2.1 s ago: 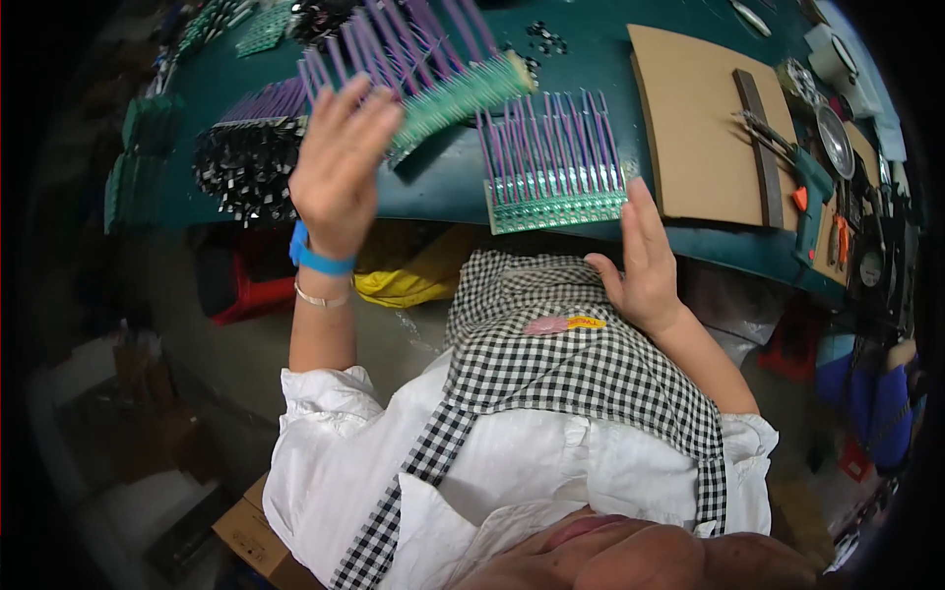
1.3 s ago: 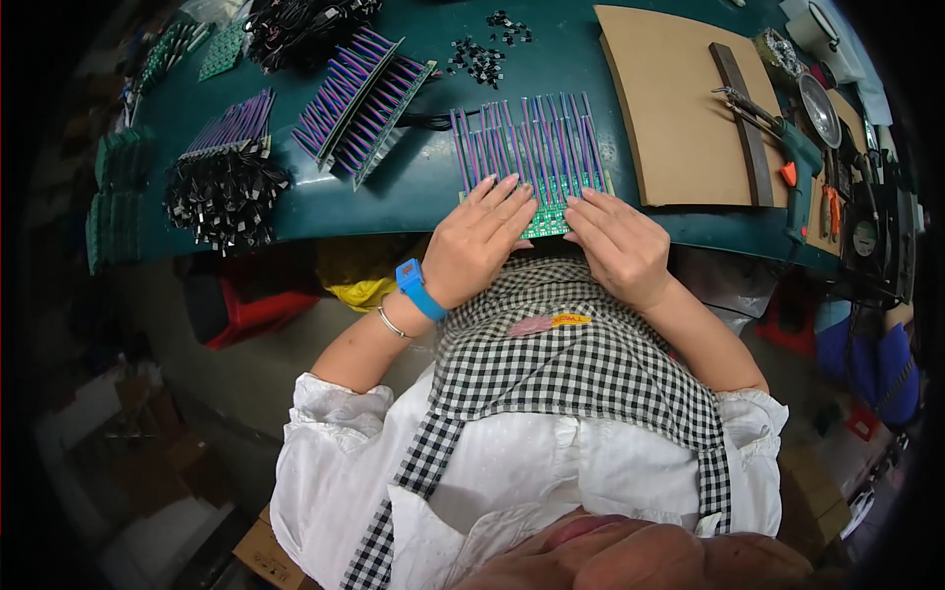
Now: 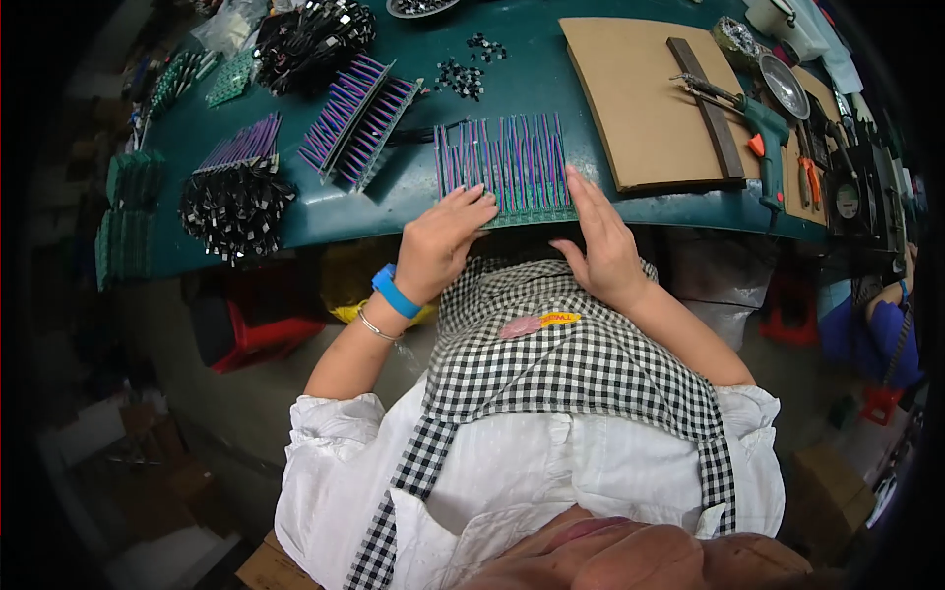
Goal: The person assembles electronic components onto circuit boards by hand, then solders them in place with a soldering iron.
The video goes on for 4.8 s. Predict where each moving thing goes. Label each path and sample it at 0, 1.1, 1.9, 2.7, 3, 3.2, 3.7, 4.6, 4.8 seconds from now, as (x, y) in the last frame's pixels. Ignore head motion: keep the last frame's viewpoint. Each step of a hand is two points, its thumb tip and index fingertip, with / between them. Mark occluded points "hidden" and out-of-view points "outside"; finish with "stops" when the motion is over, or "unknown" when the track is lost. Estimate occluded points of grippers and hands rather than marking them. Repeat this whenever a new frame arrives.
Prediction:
green circuit board strip with purple wires: (503, 174) (520, 196) (372, 98) (459, 110) (495, 161) (485, 195) (487, 182) (513, 163) (548, 179)
stack of green circuit boards with purple wires: (366, 128) (366, 128) (411, 132) (453, 134) (489, 164) (486, 183) (488, 169) (519, 151) (559, 164)
left hand: (480, 227)/(496, 206) (409, 186)/(354, 132) (397, 170)/(378, 157) (448, 168)/(388, 140) (462, 172)/(424, 147) (445, 179)/(388, 153) (468, 214)/(405, 129) (471, 191)/(429, 146) (496, 198)/(458, 136)
right hand: (565, 238)/(577, 176) (619, 196)/(604, 186) (427, 43)/(442, 35) (507, 93)/(507, 81) (543, 163)/(540, 133) (552, 181)/(548, 151) (532, 185)/(530, 114) (562, 154)/(557, 135) (620, 165)/(593, 140)

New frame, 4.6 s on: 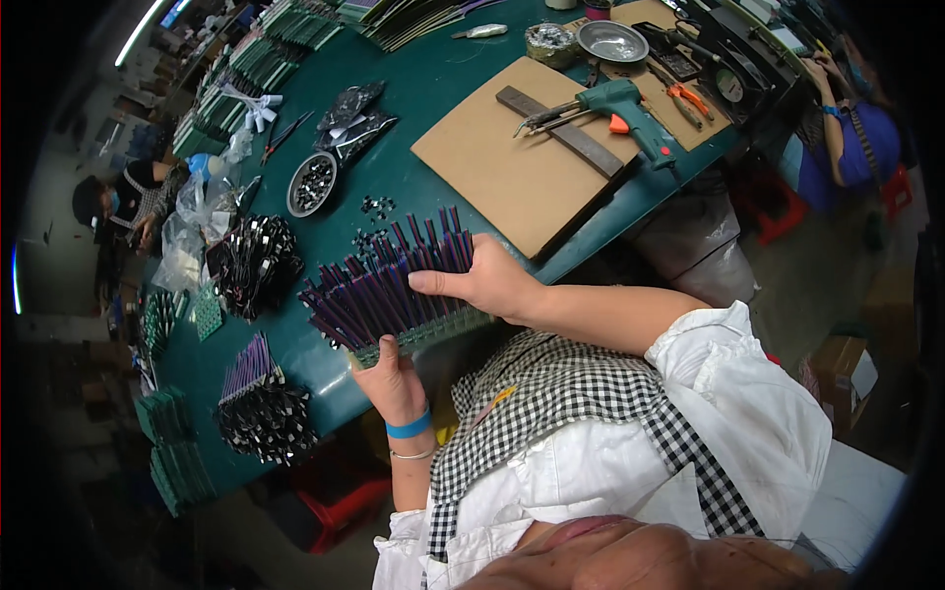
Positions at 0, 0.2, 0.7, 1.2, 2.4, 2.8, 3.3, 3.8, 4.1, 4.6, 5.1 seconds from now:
green soldering gun with orange trigger: (613, 100) (613, 100) (612, 107) (568, 95) (766, 202) (742, 222) (516, 192) (487, 225) (489, 230) (643, 114) (512, 143)
flat dark metal bar: (561, 130) (561, 130) (561, 130) (528, 141) (670, 201) (625, 228) (455, 223) (455, 223) (459, 227) (495, 248) (495, 248)
green circuit board strip with purple wires: (406, 298) (427, 298) (374, 284) (402, 248) (527, 146) (469, 184) (459, 238) (458, 252) (452, 259) stops
stack of green circuit boards with purple wires: (396, 295) (414, 293) (374, 281) (400, 246) (538, 138) (526, 138) stops
left hand: (395, 330)/(357, 313) (405, 331)/(363, 302) (332, 300)/(325, 290) (362, 249)/(357, 236) (477, 127)/(450, 117) (404, 159)/(401, 154) (492, 285)/(430, 236) (503, 309)/(436, 249) (504, 315)/(436, 248) (359, 252)/(349, 244) (365, 247)/(359, 243)
right hand: (418, 281)/(417, 262) (453, 263)/(438, 250) (630, 145)/(654, 134) (565, 170)/(599, 94) (692, 252)/(736, 194) (656, 282)/(707, 206) (497, 262)/(505, 206) (488, 261)/(486, 210) (486, 270)/(487, 217) (600, 184)/(619, 124) (502, 241)/(507, 173)

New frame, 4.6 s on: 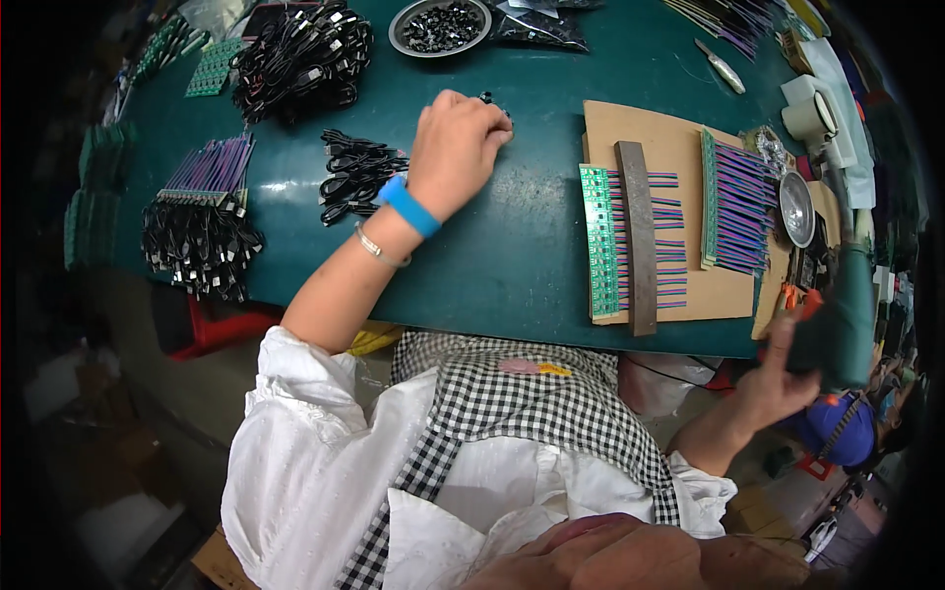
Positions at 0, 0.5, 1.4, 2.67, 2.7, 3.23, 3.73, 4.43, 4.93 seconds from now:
green soldering gun with orange trigger: (845, 317) (794, 251) (708, 197) (754, 282) (752, 286) (722, 291) stops
small black electronic component: hidden hidden (640, 255) (580, 187) stops
left hand: (508, 139)/(504, 122) (531, 143)/(529, 134) (628, 257)/(640, 240) (579, 180)/(575, 191) stops
right hand: (787, 315)/(824, 297) (739, 305)/(749, 243) (654, 245)/(665, 201) (714, 322)/(712, 276) (709, 330)/(709, 281) (673, 334)/(685, 289) (672, 321)/(682, 291) (668, 334)/(678, 292) (666, 338)/(677, 301)

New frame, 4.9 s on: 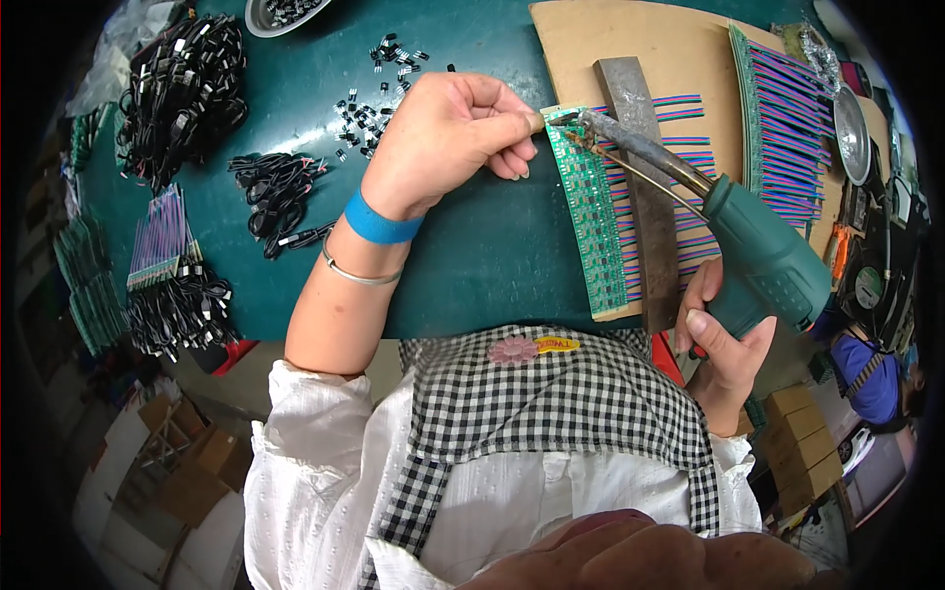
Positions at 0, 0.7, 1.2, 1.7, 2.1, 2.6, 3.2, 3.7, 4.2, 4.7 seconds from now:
green soldering gun with orange trigger: (765, 248) (768, 242) (777, 258) (781, 262) (797, 271) (801, 284) (801, 279) (781, 258) (777, 248) (785, 285)
small black electronic component: hidden hidden hidden hidden hidden (444, 77) (553, 193) (659, 351) (641, 313) (547, 152)
left hand: (536, 118)/(537, 127) (538, 120)/(538, 128) (534, 120)/(527, 133) (535, 120)/(532, 134) (522, 120)/(520, 126) (429, 77)/(423, 64) (570, 231)/(589, 219) (645, 380)/(663, 382) (625, 335)/(629, 319) (545, 152)/(545, 163)
right hand: (692, 319)/(708, 261) (694, 315)/(709, 250) (705, 321)/(719, 244) (707, 323)/(722, 246) (727, 340)/(736, 250) (728, 355)/(738, 266) (715, 354)/(731, 257) (669, 349)/(707, 247) (658, 313)/(719, 230) (727, 350)/(732, 258)

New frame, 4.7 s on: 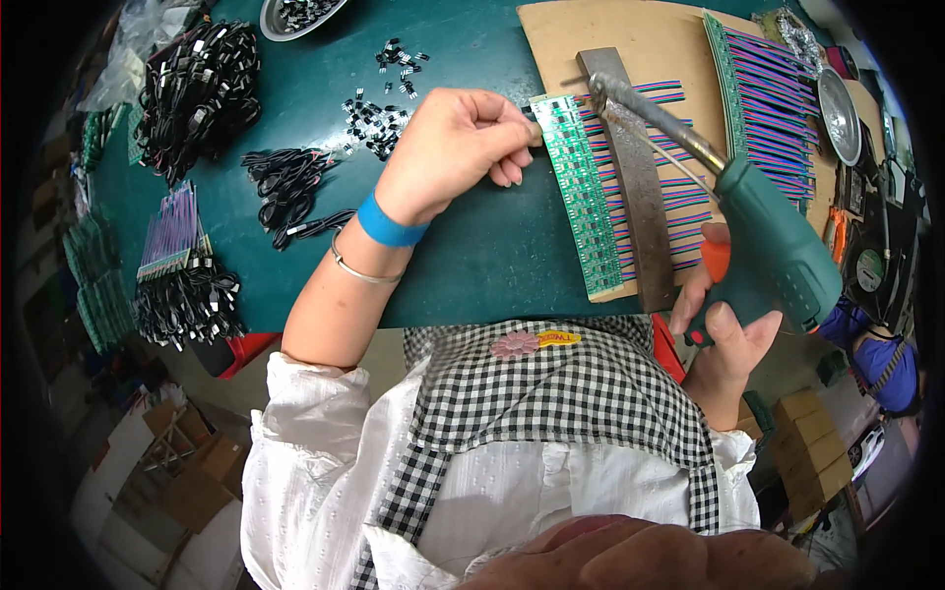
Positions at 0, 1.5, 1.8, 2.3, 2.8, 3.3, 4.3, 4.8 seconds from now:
green soldering gun with orange trigger: (775, 239) (751, 237) (749, 243) (787, 251) (788, 254) (789, 254) (735, 212) (736, 228)
small black electronic component: hidden hidden hidden hidden hidden (401, 94) (649, 303) (605, 274)
right hand: (722, 304)/(722, 222) (690, 293)/(703, 262) (686, 297)/(702, 266) (727, 320)/(728, 232) (725, 322)/(728, 235) (728, 327)/(730, 240) (642, 292)/(674, 215) (647, 291)/(680, 214)

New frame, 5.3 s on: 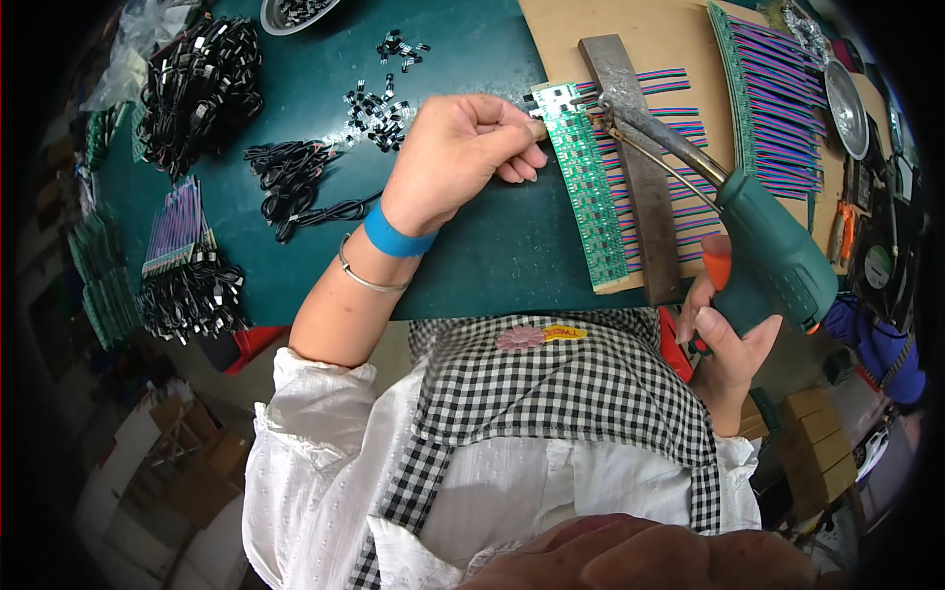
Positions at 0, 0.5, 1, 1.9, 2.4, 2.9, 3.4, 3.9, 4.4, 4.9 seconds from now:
green soldering gun with orange trigger: (774, 248) (767, 249) (760, 244) (758, 251) (792, 251) (798, 254) (800, 251) (788, 235) (729, 220) (766, 239)
small black electronic component: hidden hidden hidden hidden hidden hidden (404, 109) (502, 175) (638, 296) (554, 155)
right hand: (706, 304)/(724, 234) (701, 304)/(719, 241) (693, 302)/(709, 249) (687, 302)/(705, 262) (729, 318)/(730, 236) (735, 320)/(739, 237) (739, 318)/(742, 235) (706, 306)/(723, 220) (645, 295)/(671, 237) (672, 297)/(711, 221)

